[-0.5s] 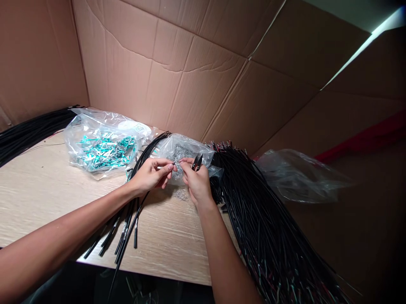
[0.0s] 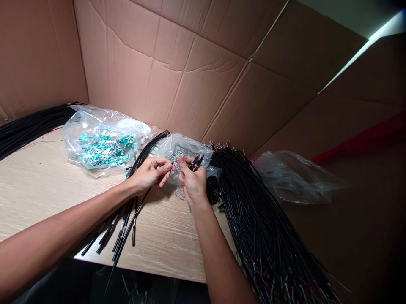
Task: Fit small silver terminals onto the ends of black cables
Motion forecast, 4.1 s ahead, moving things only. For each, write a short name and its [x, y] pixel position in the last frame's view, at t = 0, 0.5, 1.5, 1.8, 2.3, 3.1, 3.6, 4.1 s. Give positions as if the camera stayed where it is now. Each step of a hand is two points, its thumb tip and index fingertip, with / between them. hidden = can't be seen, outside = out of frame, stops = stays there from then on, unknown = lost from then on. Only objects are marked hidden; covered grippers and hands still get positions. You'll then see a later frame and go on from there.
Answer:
small black snips: [197, 163] [194, 164] [188, 167] [190, 168] [185, 169] [192, 163] [188, 166] hidden
left hand: [179, 164]/[174, 172] [177, 164]/[176, 171] [175, 168]/[171, 181] [175, 163]/[173, 175] [176, 164]/[169, 180] [180, 151]/[175, 157] [181, 156]/[173, 167] [179, 159]/[174, 161]

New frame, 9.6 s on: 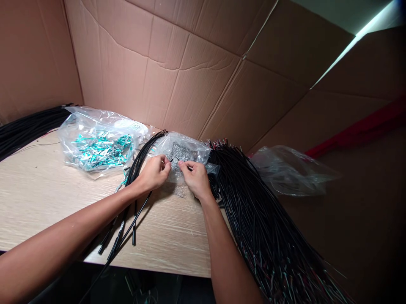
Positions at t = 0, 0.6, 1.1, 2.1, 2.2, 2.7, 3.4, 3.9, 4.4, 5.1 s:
small black snips: [189, 167] [185, 166] [184, 165] [185, 165] [185, 165] [188, 163] [184, 165] [182, 164] [180, 165] [183, 163]
left hand: [171, 164]/[169, 168] [176, 161]/[172, 165] [173, 165]/[168, 165] [174, 160]/[170, 166] [175, 160]/[171, 166] [174, 156]/[173, 165] [175, 159]/[172, 169] [176, 157]/[171, 168] stops

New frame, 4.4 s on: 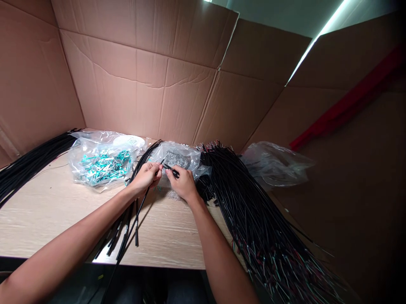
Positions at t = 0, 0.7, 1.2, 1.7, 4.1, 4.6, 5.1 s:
black cable: [138, 215] [138, 213] [135, 219] [136, 215] [139, 217] [140, 220] [145, 218]
small black snips: [173, 171] [175, 169] [175, 171] hidden [198, 165] [175, 157] [150, 148]
left hand: [166, 162]/[161, 171] [168, 162]/[164, 173] [168, 164]/[163, 174] [168, 164]/[167, 171] [169, 166]/[170, 176] [169, 169]/[169, 178] [168, 165]/[166, 175]
right hand: [168, 169]/[169, 174] [169, 168]/[171, 174] [169, 167]/[169, 175] [173, 163]/[173, 174] [192, 159]/[192, 166] [117, 165]/[114, 162] [149, 150]/[145, 149]

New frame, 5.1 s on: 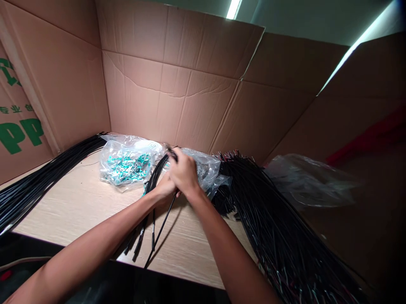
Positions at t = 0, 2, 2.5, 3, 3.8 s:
black cable: [163, 225] [176, 227] [174, 223] [174, 220] [159, 215]
small black snips: [173, 155] [205, 171] [201, 170] hidden hidden
left hand: [188, 172]/[185, 182] [196, 183]/[187, 185] [194, 180]/[193, 174] [192, 174]/[188, 178] [190, 181]/[187, 182]
right hand: [171, 156]/[167, 155] [191, 171]/[192, 171] [191, 169]/[190, 170] [193, 169]/[190, 177] [193, 171]/[192, 183]

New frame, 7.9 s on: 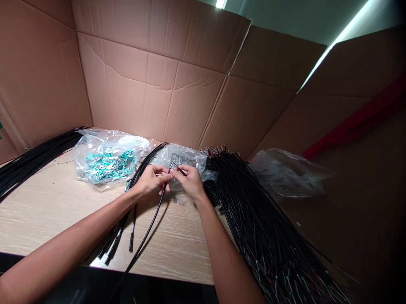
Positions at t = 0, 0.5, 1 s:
black cable: [155, 215] [147, 218] [154, 184]
small black snips: [181, 171] [184, 170] [220, 165]
left hand: [178, 174]/[174, 178] [182, 186]/[175, 194] [175, 178]/[183, 168]
right hand: [171, 169]/[172, 173] [174, 168]/[175, 174] [219, 160]/[216, 162]

